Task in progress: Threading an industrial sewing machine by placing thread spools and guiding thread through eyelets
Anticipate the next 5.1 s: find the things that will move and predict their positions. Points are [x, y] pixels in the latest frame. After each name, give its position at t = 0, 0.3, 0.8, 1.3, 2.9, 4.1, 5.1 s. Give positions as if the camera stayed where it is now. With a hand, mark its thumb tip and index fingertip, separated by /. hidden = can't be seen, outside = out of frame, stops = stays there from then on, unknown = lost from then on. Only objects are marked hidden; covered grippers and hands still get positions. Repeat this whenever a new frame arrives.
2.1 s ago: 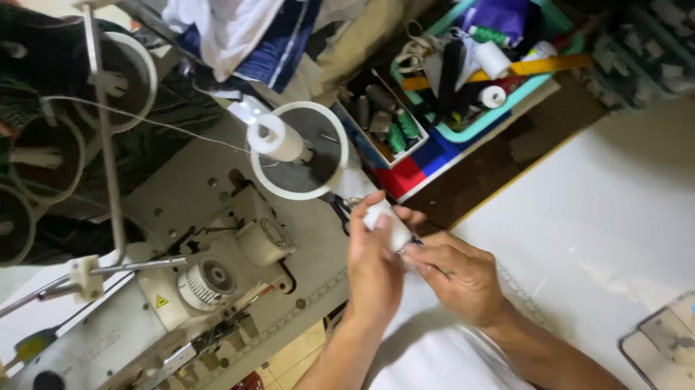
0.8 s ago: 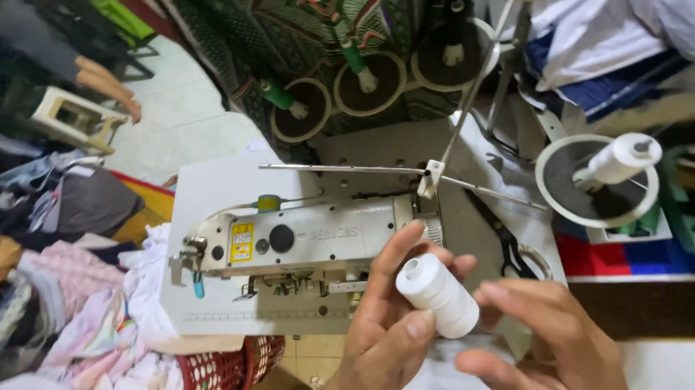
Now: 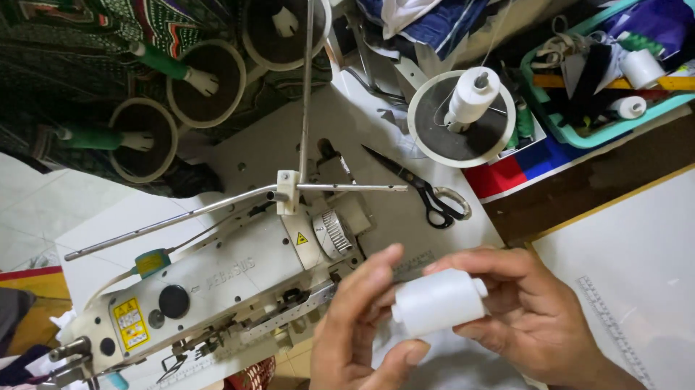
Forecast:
thick white thread spool: [439, 302] [436, 290] [432, 276] [420, 256] [171, 166] outside outside
left hand: [418, 349]/[384, 271] [419, 324]/[402, 271] [421, 304]/[407, 270] [421, 280]/[416, 263] [213, 220]/[59, 217] [242, 2]/outside outside
right hand: [467, 329]/[458, 265] [477, 312]/[480, 248] [462, 296]/[453, 279] [440, 260]/[450, 259] [603, 156]/[572, 163] outside outside

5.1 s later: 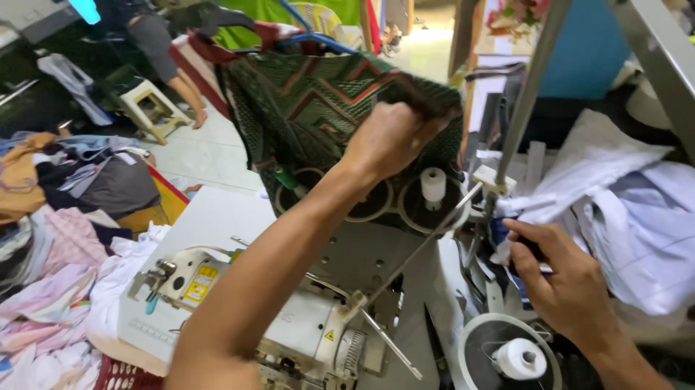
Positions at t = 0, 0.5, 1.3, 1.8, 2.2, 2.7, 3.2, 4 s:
left hand: [442, 122]/[421, 139] [477, 201]/[445, 203] [449, 193]/[427, 203] [327, 198]/[330, 210] [380, 238]/[383, 236] [387, 223]/[395, 219] [385, 221]/[390, 222] [382, 210]/[380, 214]
right hand: [517, 247]/[507, 223] [511, 261]/[501, 247] outside/[694, 245] outside outside [387, 207]/[399, 206] [414, 239]/[413, 235] [404, 213]/[413, 216]

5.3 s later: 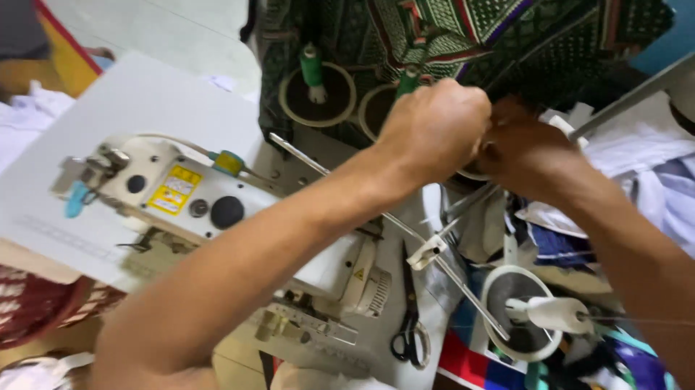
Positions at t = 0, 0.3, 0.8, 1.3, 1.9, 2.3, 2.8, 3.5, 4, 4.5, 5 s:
left hand: [472, 122]/[471, 133] [498, 138]/[494, 139] [564, 175]/[558, 184] [513, 149]/[507, 150] [501, 144]/[505, 150] [497, 130]/[496, 130] [527, 153]/[522, 164] [532, 160]/[511, 183] [521, 165]/[508, 163] [612, 139]/[610, 156] [628, 142]/[623, 152]
right hand: [473, 155]/[481, 150] [556, 171]/[537, 168] [592, 169]/[581, 157] [538, 167]/[538, 159] [474, 137]/[496, 132] [503, 145]/[505, 125] [560, 146]/[562, 116] [616, 136]/[586, 147] [632, 135]/[609, 146] [636, 132]/[609, 142] [643, 127]/[617, 136]

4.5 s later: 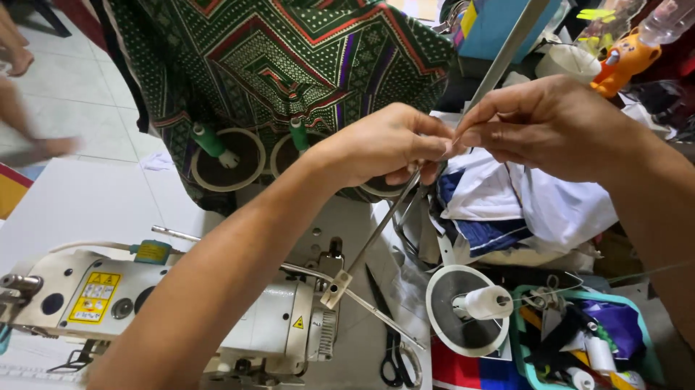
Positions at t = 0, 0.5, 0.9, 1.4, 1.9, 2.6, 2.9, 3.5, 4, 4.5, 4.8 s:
left hand: [453, 147]/[462, 159] [462, 147]/[465, 155] [456, 132]/[433, 136] [486, 145]/[472, 161] [487, 121]/[516, 70] [482, 117]/[499, 112] [470, 123]/[505, 119] [487, 127]/[514, 72] [483, 137]/[483, 127] [450, 104]/[450, 99] [419, 69]/[421, 75]
right hand: [469, 136]/[455, 149] [467, 133]/[453, 144] [510, 139]/[495, 151] [486, 145]/[481, 131] [524, 127]/[506, 116] [529, 133]/[511, 131] [523, 131]/[507, 140] [498, 140]/[475, 151] [512, 144]/[498, 161] [478, 177]/[466, 191] [474, 185]/[465, 192]

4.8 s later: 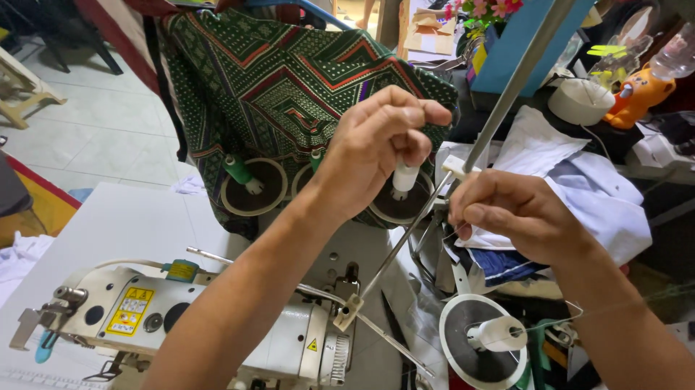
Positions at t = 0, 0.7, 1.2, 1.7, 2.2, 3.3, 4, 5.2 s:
black tailor's scissors: [399, 344] [399, 344] [399, 344] [399, 344] [399, 344] [399, 344] [408, 368] [454, 331]
left hand: [418, 114]/[420, 119] [421, 88]/[423, 98] [461, 142]/[462, 149] [460, 123]/[428, 149] [458, 143]/[430, 161] [440, 171]/[431, 177] [419, 192]/[402, 202] [372, 178]/[367, 180]
right hand: [472, 215]/[465, 222] [474, 218]/[472, 231] [495, 209]/[499, 223] [496, 210]/[503, 225] [486, 212]/[491, 226] [518, 224]/[505, 182] outside/[409, 387] outside/[444, 327]

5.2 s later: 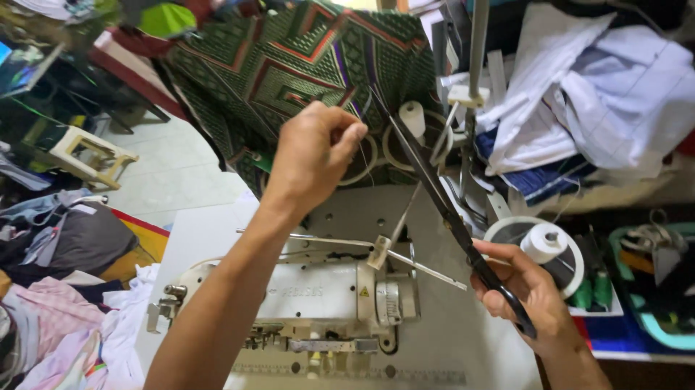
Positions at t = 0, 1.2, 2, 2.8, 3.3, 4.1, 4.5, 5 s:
black tailor's scissors: [465, 241] [509, 332] [525, 309] [525, 309] [525, 309] [525, 309] [525, 309] hidden
small white thread spool: hidden outside outside [622, 350] [606, 341] [602, 351] [601, 347] [521, 314]
left hand: [362, 128]/[360, 132] [516, 386]/outside [443, 350]/[425, 317] [645, 319]/[655, 307] [610, 306]/[619, 311] [610, 310]/[611, 317] [601, 309]/[612, 317] [523, 294]/[532, 295]
right hand: [488, 300]/[474, 248] [498, 364]/[496, 341] outside [634, 380]/[651, 341] [626, 370]/[627, 353] [634, 380]/[630, 369] [617, 366]/[632, 330] outside

